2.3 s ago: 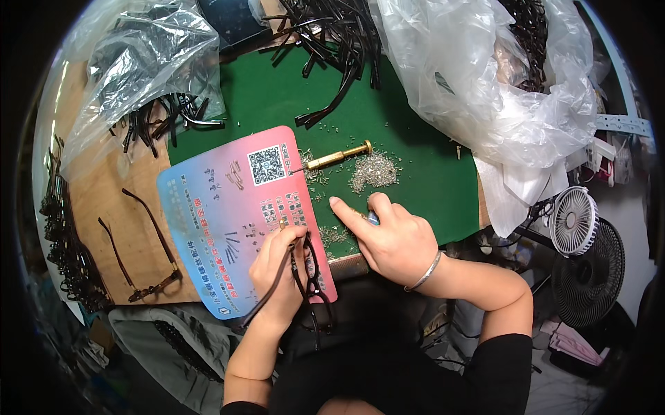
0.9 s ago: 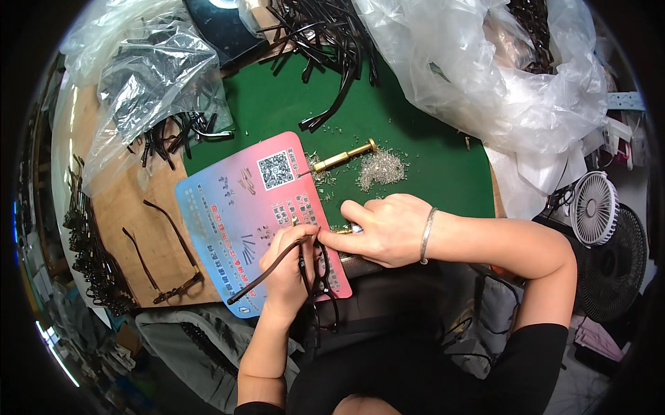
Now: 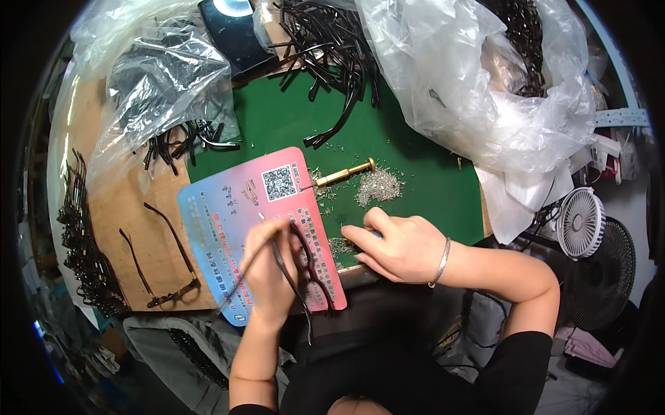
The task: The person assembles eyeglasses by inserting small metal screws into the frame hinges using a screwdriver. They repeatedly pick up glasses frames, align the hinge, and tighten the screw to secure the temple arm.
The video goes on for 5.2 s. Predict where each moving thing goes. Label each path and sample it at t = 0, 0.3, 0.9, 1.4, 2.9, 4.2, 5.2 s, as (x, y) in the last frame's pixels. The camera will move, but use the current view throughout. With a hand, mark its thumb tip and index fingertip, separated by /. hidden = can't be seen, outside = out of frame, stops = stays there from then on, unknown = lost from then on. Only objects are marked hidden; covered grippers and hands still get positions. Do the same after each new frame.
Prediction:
brass screwdriver with blue grip: (372, 234) (381, 235) (380, 229) (381, 227) (351, 268) (371, 245) (425, 223)
dark eyeglass frame front: (311, 266) (308, 242) (308, 242) (294, 236) (295, 227) (201, 300) hidden
dark temple arm: (247, 268) (254, 214) (254, 214) (224, 206) (220, 201) (169, 231) (183, 220)
dark temple arm: (295, 290) (258, 260) (282, 313) (300, 346) (299, 338) (169, 250) hidden
left hand: (288, 224)/(291, 215) (263, 234)/(258, 209) (299, 287)/(299, 272) (325, 289)/(324, 285) (319, 281)/(315, 281) (219, 300)/(210, 299) (191, 245)/(189, 237)
right hand: (362, 255)/(345, 231) (368, 253)/(349, 228) (372, 241)/(353, 222) (378, 243)/(350, 223) (356, 278)/(323, 264) (370, 262)/(359, 237) (412, 235)/(412, 223)

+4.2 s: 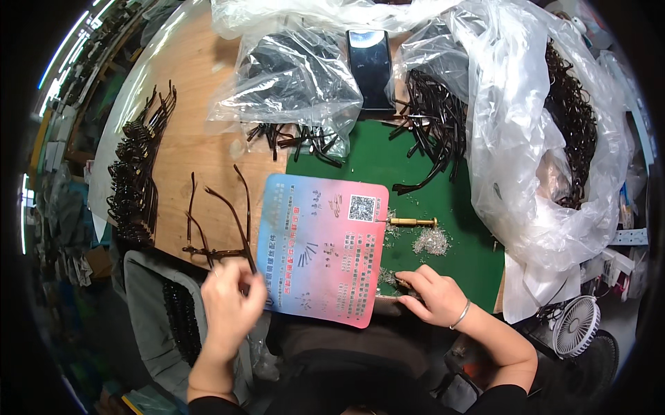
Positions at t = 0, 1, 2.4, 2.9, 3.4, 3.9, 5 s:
brass screwdriver with blue grip: (405, 286) (452, 284) (437, 297) (428, 315) (416, 302) (442, 281) (440, 279)
dark eyeglass frame front: (245, 272) hidden (237, 252) stops
dark temple arm: (246, 202) (266, 200) stops
dark temple arm: (235, 218) hidden (258, 200) stops
dark temple arm: hidden (290, 207) (389, 312) (391, 327) (384, 320) (370, 287) (369, 283)
left hand: (257, 280)/(250, 275) (273, 222)/(273, 215) (388, 315)/(399, 304) (387, 334)/(399, 325) (371, 321)/(388, 307) (370, 290)/(379, 275) (373, 287)/(380, 273)
right hand: (399, 300)/(399, 277) (440, 290)/(442, 281) (410, 298)/(414, 293) (402, 329)/(404, 313) (395, 325)/(411, 284) (432, 295)/(441, 269) (430, 289)/(424, 262)

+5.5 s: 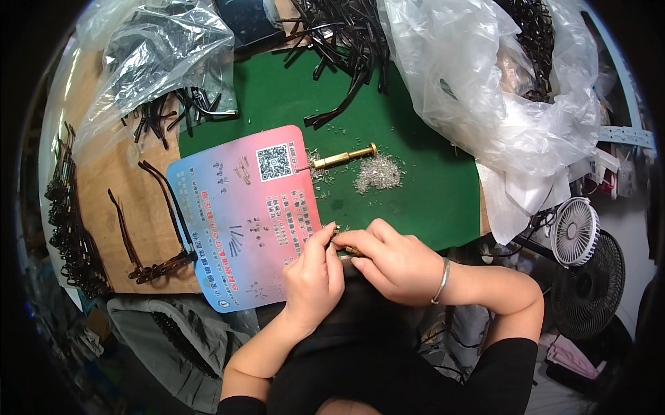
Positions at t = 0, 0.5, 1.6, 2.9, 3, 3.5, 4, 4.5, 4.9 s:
brass screwdriver with blue grip: (353, 250) (367, 246) (463, 148) (410, 242) (401, 246) (418, 221) (410, 220) (374, 250) (354, 251)
dark temple arm: hidden hidden (308, 217) (353, 291) (357, 291) (329, 253) (315, 259) (317, 251) (324, 251)
left hand: (329, 244)/(330, 226) (328, 245)/(329, 225) (306, 234)/(307, 228) (368, 289)/(380, 270) (366, 287)/(381, 263) (332, 251)/(340, 225) (318, 256)/(324, 237) (325, 250)/(327, 229) (328, 249)/(331, 225)
right hand: (359, 263)/(341, 240) (353, 263)/(338, 236) (450, 157)/(461, 154) (383, 265)/(377, 249) (377, 272)/(373, 254) (399, 237)/(392, 207) (398, 233)/(385, 205) (378, 262)/(360, 237) (356, 264)/(344, 243)

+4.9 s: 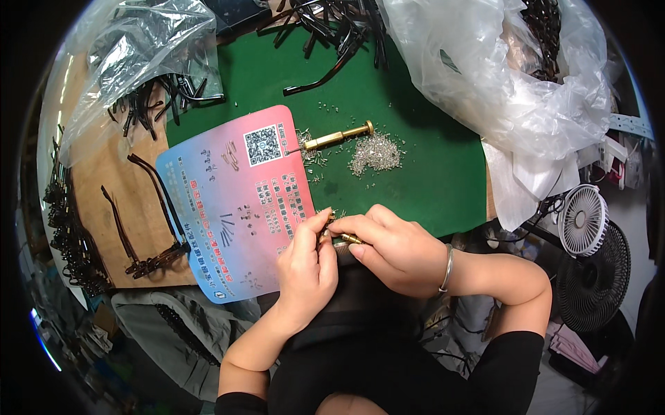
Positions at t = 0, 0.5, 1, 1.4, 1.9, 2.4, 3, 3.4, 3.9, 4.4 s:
brass screwdriver with blue grip: (351, 239) (343, 232) (412, 193) (470, 158) (512, 172) (564, 194) (366, 268) (347, 249) (388, 221) (379, 220)
dark eyeglass frame front: hidden hidden hidden hidden hidden (518, 138) (320, 251) (320, 249) (311, 262) (315, 267)
dark temple arm: hidden hidden hidden hidden (241, 302) (261, 261) (273, 269) (291, 263) (309, 278) (304, 281)
dark temple arm: (320, 239) (320, 236) (298, 224) (287, 267) (284, 243) (214, 193) (219, 225) (219, 219) (257, 256) (265, 267)
left hand: (324, 236)/(326, 211) (321, 235)/(325, 206) (301, 224)/(291, 191) (244, 238)/(253, 201) (289, 224)/(287, 218) (258, 210)/(257, 203) (276, 211)/(275, 204) (275, 209)/(273, 204) (295, 217)/(293, 211) (291, 220)/(297, 210)
right hand: (354, 252)/(340, 230) (346, 238)/(325, 228) (374, 227)/(366, 192) (439, 174)/(441, 150) (525, 69)/(528, 72) (532, 210)/(531, 196) (354, 285)/(358, 273) (350, 259)/(332, 217) (391, 240)/(380, 206) (376, 233)/(355, 206)

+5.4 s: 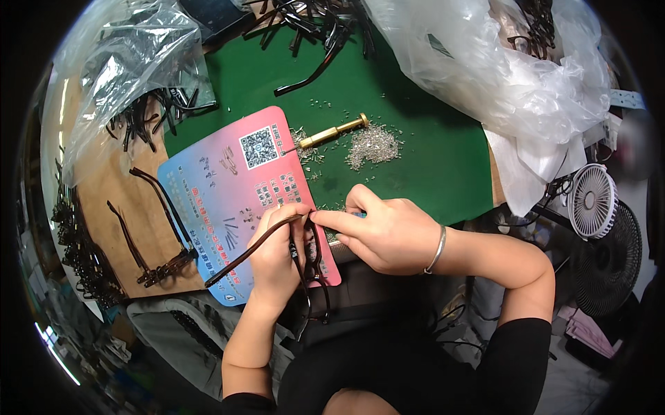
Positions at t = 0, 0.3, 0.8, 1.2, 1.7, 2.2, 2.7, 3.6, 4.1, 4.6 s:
brass screwdriver with blue grip: (359, 215) (347, 212) (345, 206) (363, 206) (394, 206) (382, 209) (397, 217) (359, 245) (354, 239) (357, 235)
dark eyeglass frame front: (317, 268) (314, 269) (316, 267) (318, 262) (296, 216) (296, 216) (286, 208) (289, 203) (289, 202) (285, 207)
dark temple arm: (303, 282) (304, 282) (309, 283) (307, 282) (231, 278) (285, 309) (308, 317) (305, 321) (298, 317) (296, 305)
dark temple arm: (253, 247) (253, 239) (253, 238) (249, 255) (235, 184) (235, 184) (224, 192) (209, 177) (207, 172) (248, 125)
left hand: (298, 213)/(303, 207) (298, 210)/(302, 204) (294, 211)/(300, 204) (291, 210)/(294, 205) (254, 227)/(250, 202) (316, 284)/(313, 279) (318, 270)/(320, 262) (317, 260)/(314, 257) (320, 259)/(312, 258) (318, 262)/(311, 264)
right hand: (347, 241)/(321, 218) (350, 228)/(318, 213) (347, 228)/(323, 206) (357, 227)/(341, 204) (381, 229)/(361, 203) (375, 225)/(353, 202) (384, 232)/(358, 210) (363, 262)/(330, 256) (357, 255)/(322, 240) (374, 256)/(350, 229)

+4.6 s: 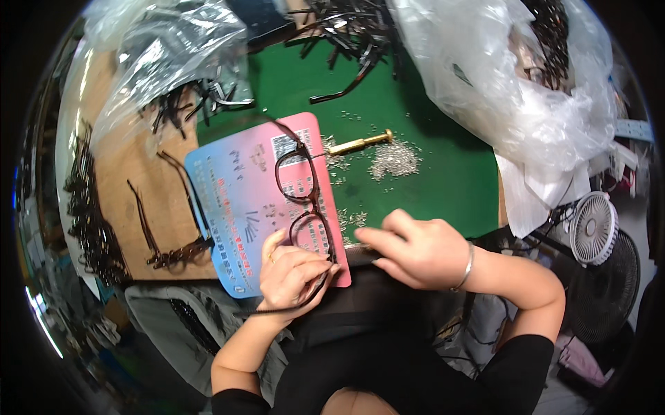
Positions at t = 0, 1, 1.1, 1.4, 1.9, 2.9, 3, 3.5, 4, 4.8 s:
brass screwdriver with blue grip: (369, 242) (377, 236) (377, 237) (384, 233) (486, 113) (464, 128) (457, 188) (405, 243) (386, 228) (395, 220)
dark eyeglass frame front: (309, 206) hidden hidden hidden (196, 251) stops
dark temple arm: (304, 301) hidden hidden hidden (193, 191) stops
dark temple arm: (283, 127) hidden hidden hidden (198, 190) stops
dark temple arm: hidden hidden hidden hidden (269, 228) (347, 254) (348, 257) (365, 270) (361, 271) (338, 241)
bunch of small brass hinge pieces: hidden hidden hidden hidden (470, 105) (447, 139) (451, 143) stops
left hand: (330, 263)/(325, 264) (210, 148)/(201, 140) (210, 114)/(202, 111) (201, 92)/(192, 87) (266, 224)/(252, 180) (350, 261)/(355, 234) (355, 263)/(360, 236) (364, 276)/(375, 262) (362, 275)/(375, 255) (339, 244)/(343, 226)
right hand: (383, 262)/(365, 235) (378, 252)/(367, 228) (377, 253)/(366, 230) (385, 250)/(378, 226) (474, 121)/(486, 111) (458, 146)/(461, 142) (442, 197)/(439, 190) (381, 262)/(382, 254) (366, 262)/(374, 235) (385, 241)/(371, 207)

